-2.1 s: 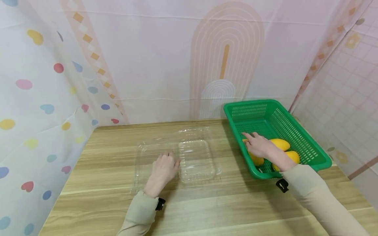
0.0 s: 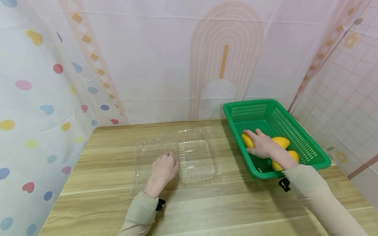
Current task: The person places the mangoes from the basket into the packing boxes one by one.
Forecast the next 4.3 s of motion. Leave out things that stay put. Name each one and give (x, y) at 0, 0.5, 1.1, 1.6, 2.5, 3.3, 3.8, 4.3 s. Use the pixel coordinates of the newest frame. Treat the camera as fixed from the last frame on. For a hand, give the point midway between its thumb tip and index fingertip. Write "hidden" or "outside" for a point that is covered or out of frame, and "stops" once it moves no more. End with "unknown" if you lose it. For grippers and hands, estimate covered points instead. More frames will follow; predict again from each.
yellow mango: (252, 144) (249, 136) (226, 137) (205, 138) (190, 144) (186, 149) stops
right hand: (235, 140) (232, 131) (212, 133) (192, 135) (176, 137) (175, 137) (174, 136) (181, 129)

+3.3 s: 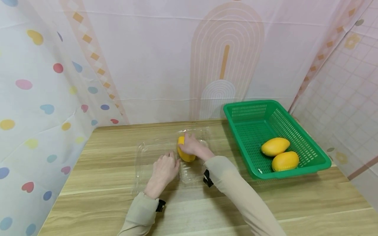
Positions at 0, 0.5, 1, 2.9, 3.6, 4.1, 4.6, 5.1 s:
yellow mango: (285, 161) (285, 161) (285, 161) (285, 162) (283, 162) (282, 161) (280, 161) (278, 154)
right hand: (175, 137) (174, 136) (181, 130) (268, 161) (265, 165) (266, 164) (264, 163) (261, 155)

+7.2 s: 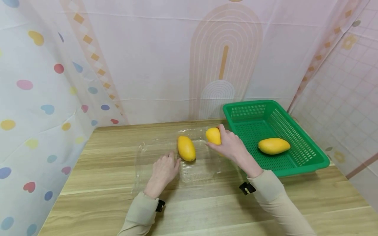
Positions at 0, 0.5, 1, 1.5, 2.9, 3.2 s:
yellow mango: (217, 138) (203, 138) (198, 139) (200, 141) (203, 145) (203, 145)
right hand: (203, 136) (191, 132) (186, 134) (186, 134) (196, 123) unknown

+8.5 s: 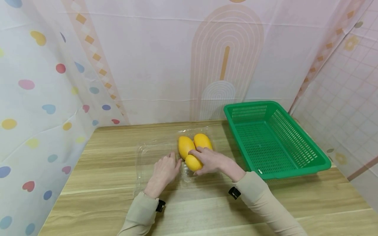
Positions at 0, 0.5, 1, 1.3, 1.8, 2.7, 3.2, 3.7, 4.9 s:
clear plastic clamshell box: (180, 161) (180, 161) (180, 161) (180, 161) (180, 161) (179, 160) (178, 158) (181, 157) (198, 154)
left hand: (170, 159) (170, 160) (169, 160) (170, 159) (165, 154) (131, 165) (123, 159) (130, 139) (171, 141)
right hand: (183, 164) (182, 165) (181, 160) (190, 146) (203, 139) (203, 140) (203, 140) (204, 140) (209, 136)

